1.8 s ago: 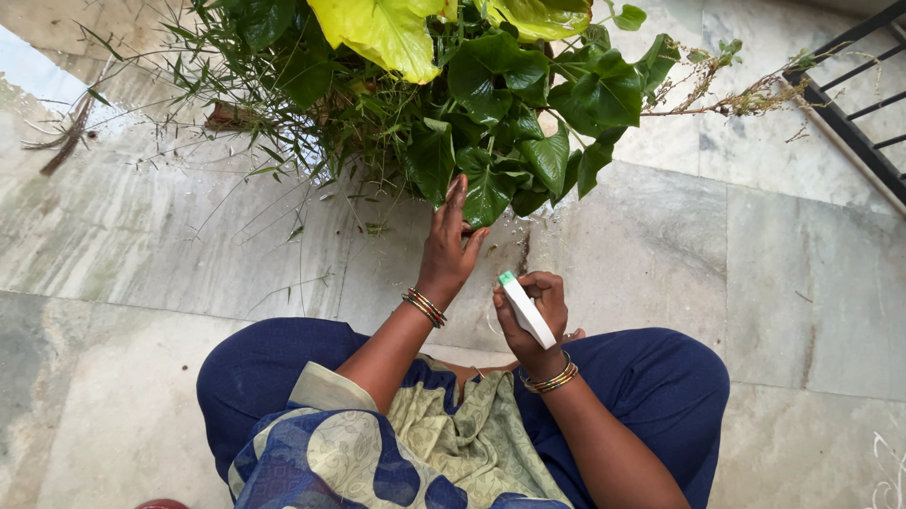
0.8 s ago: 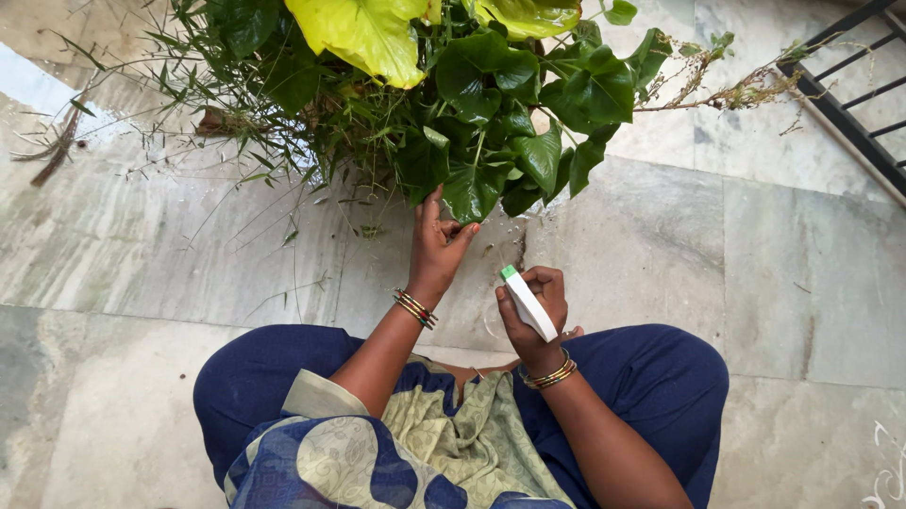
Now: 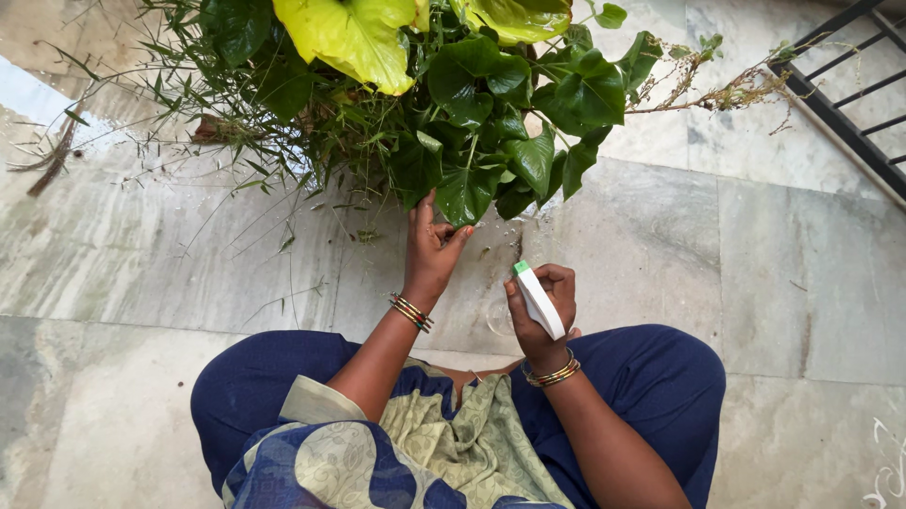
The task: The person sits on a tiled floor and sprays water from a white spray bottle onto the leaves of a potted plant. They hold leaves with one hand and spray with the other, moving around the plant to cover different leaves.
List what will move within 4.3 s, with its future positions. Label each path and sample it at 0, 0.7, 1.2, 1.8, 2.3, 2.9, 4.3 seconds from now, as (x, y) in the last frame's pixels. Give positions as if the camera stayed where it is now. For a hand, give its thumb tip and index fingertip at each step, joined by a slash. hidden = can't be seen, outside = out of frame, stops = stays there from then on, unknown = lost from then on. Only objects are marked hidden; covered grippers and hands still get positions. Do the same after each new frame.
white spray bottle with green nozzle: (538, 301) (537, 297) (580, 286) (617, 283) (575, 273) stops
left hand: (469, 229)/(436, 187) (464, 227)/(432, 184) (499, 230)/(494, 196) (525, 220)/(515, 189) (503, 245)/(497, 203) (511, 250)/(507, 199) (516, 255)/(508, 201)
right hand: (509, 284)/(534, 273) (509, 279)/(533, 268) (549, 267)/(574, 257) (585, 265)/(607, 258) (543, 262)/(568, 254) (540, 263)/(563, 253) (547, 260)/(568, 253)

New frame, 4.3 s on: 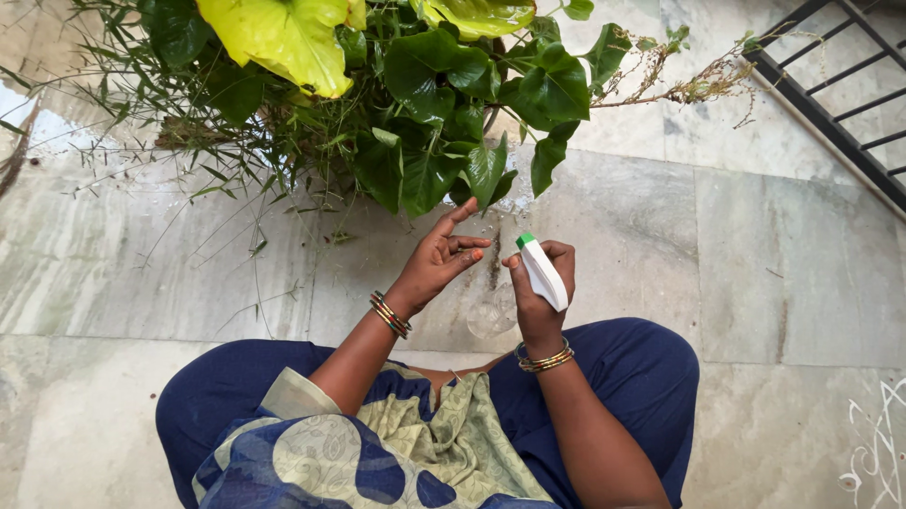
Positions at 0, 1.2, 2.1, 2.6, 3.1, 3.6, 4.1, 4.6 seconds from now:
white spray bottle with green nozzle: (542, 273) (587, 252) (564, 248) (563, 249) (546, 261) (537, 262) (533, 257) (529, 259)
left hand: (482, 255)/(474, 199) (476, 163)/(469, 130) (464, 172)/(491, 152) (444, 157)/(448, 133) (470, 128)/(469, 117) (442, 140)/(433, 132) (458, 190)/(488, 164) (487, 174)/(454, 154)
right hand: (514, 260)/(534, 252) (559, 240)/(576, 232) (536, 240)/(550, 232) (533, 241)/(547, 232) (515, 253)/(529, 243) (506, 256)/(521, 245) (501, 253)/(515, 244) (498, 255)/(513, 244)

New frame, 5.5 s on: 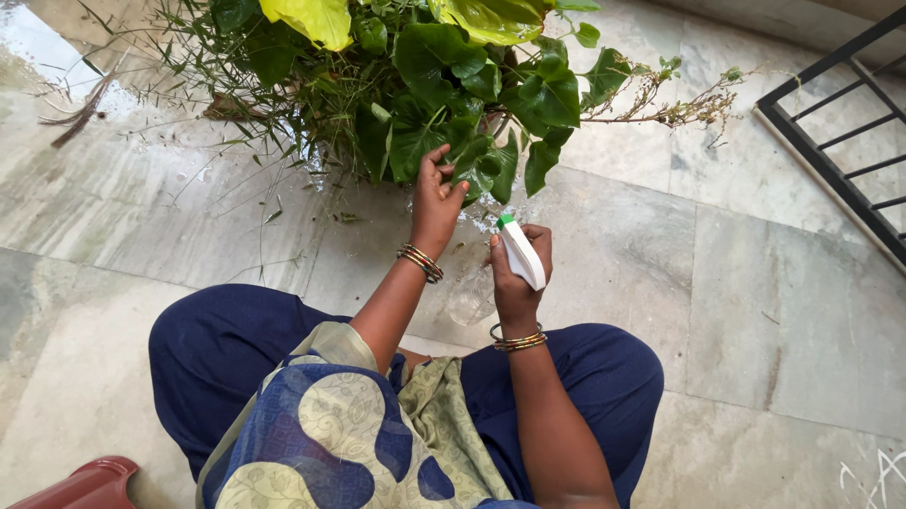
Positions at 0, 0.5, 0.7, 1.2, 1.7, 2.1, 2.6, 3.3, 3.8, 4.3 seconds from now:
white spray bottle with green nozzle: (521, 254) (522, 251) (518, 248) (517, 252) (518, 251) (525, 249) (517, 252) (503, 253) (507, 255) (513, 254)
left hand: (467, 186)/(448, 147) (454, 185)/(449, 166) (455, 184)/(464, 168) (462, 187)/(455, 156) (461, 192)/(454, 160) (447, 199)/(434, 182) (462, 213)/(461, 197) (462, 185)/(461, 161) (462, 166)/(458, 127) (490, 173)/(482, 123)
right hand: (493, 238)/(511, 234) (495, 236)/(515, 232) (491, 235)/(512, 231) (486, 237)/(509, 233) (490, 238)/(512, 233) (498, 237)/(518, 231) (489, 238)/(509, 234) (474, 243)/(493, 236) (476, 241)/(496, 232) (484, 242)/(503, 235)

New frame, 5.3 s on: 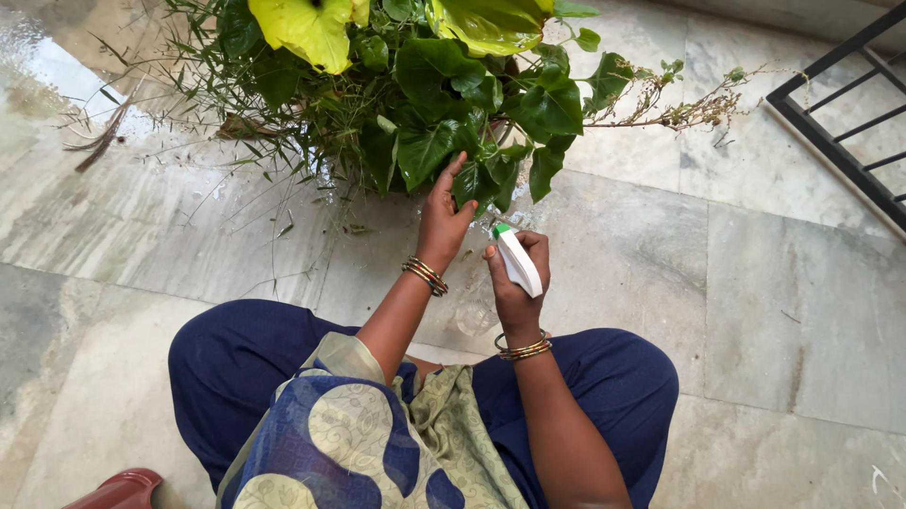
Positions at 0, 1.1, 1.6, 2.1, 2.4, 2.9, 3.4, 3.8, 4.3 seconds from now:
white spray bottle with green nozzle: (517, 260) (518, 258) (522, 260) (518, 258) (517, 266) (517, 274) (521, 280) (518, 282) (507, 286)
left hand: (474, 207)/(462, 154) (475, 212)/(458, 159) (472, 212)/(455, 165) (469, 216)/(453, 170) (465, 217)/(456, 183) (424, 200)/(418, 172) (319, 81)/(328, 69) (356, 115)/(315, 52) (366, 180)/(346, 152)
right hand: (490, 249)/(509, 242) (490, 244)/(511, 243) (495, 245)/(518, 242) (493, 246)/(516, 241) (491, 253)/(515, 247) (491, 261)/(515, 252) (491, 268)/(515, 256) (489, 272)/(512, 259) (480, 274)/(501, 262)

